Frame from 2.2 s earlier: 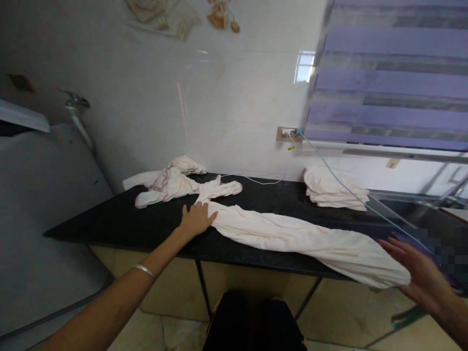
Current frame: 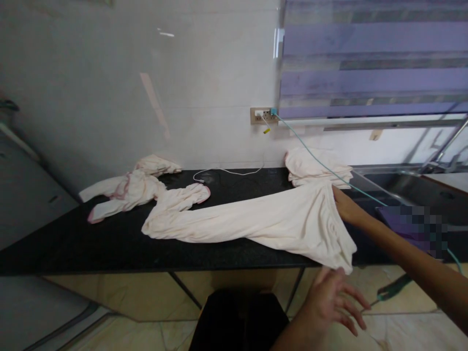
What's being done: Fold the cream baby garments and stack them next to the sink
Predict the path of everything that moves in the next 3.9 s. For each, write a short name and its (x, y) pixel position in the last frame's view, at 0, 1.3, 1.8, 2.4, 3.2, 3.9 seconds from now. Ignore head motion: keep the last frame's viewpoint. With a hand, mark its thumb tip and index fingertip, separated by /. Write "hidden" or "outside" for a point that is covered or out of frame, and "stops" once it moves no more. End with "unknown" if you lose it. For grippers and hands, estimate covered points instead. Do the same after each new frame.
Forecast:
cream pants with pink cuffs: (256, 218) (252, 218) (258, 219) (269, 216) stops
left hand: (342, 265)/(354, 277) (333, 250)/(316, 239) (355, 247)/(339, 234) (386, 254)/(378, 251) (232, 227)/(229, 229) (203, 213)/(201, 207)

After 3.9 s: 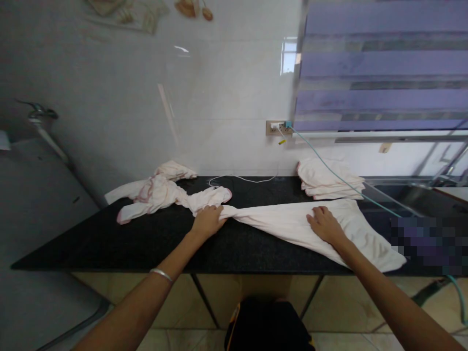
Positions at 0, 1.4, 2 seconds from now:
cream pants with pink cuffs: (287, 221) (258, 232) (269, 231)
left hand: (225, 218)/(222, 212) (148, 210)/(151, 202) (263, 235)/(260, 224)

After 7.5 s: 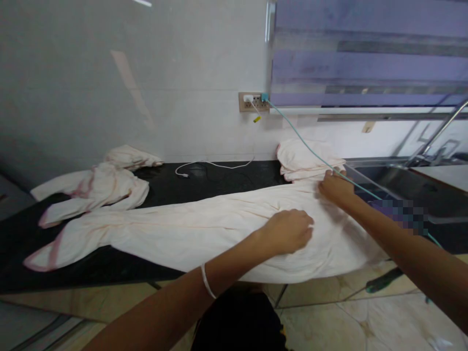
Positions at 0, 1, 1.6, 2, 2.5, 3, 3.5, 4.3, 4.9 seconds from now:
cream pants with pink cuffs: (227, 229) (237, 235) (242, 236) (247, 237) (242, 237) (240, 239) (239, 239) (247, 242) (248, 238)
left hand: (315, 235)/(314, 231) (226, 197)/(228, 195) (208, 186)/(210, 184) (208, 205)/(209, 205) (205, 203)/(208, 198) (199, 197)/(198, 197) (187, 188)/(196, 196) (187, 203)/(187, 201) (157, 199)/(160, 192)
right hand: (318, 184)/(322, 179) (288, 206)/(289, 198) (289, 207)/(290, 198) (291, 208)/(288, 202) (246, 193)/(244, 190) (250, 170)/(258, 178) (251, 181)/(248, 176) (259, 189)/(260, 187) (264, 191)/(259, 187)

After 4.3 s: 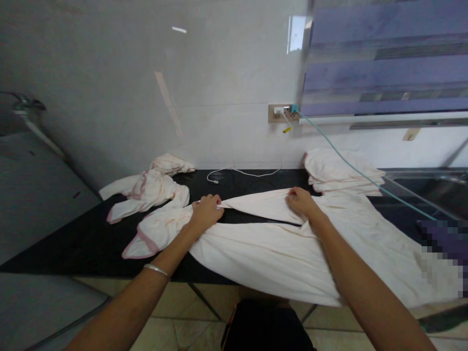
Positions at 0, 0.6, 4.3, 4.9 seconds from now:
cream pants with pink cuffs: (278, 252) (278, 248) (262, 252) (259, 249)
left hand: (221, 208)/(220, 206) (197, 204)/(198, 197) unknown
right hand: (289, 199)/(289, 197) (294, 200)/(288, 196) (346, 208)/(346, 202) (344, 208)/(343, 201)

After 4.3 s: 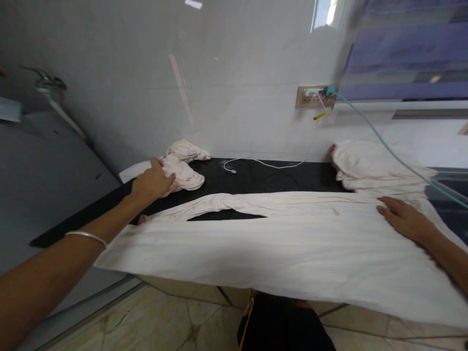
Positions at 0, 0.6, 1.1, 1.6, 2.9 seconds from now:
cream pants with pink cuffs: (278, 246) (280, 244) (277, 244) (282, 247) (285, 239)

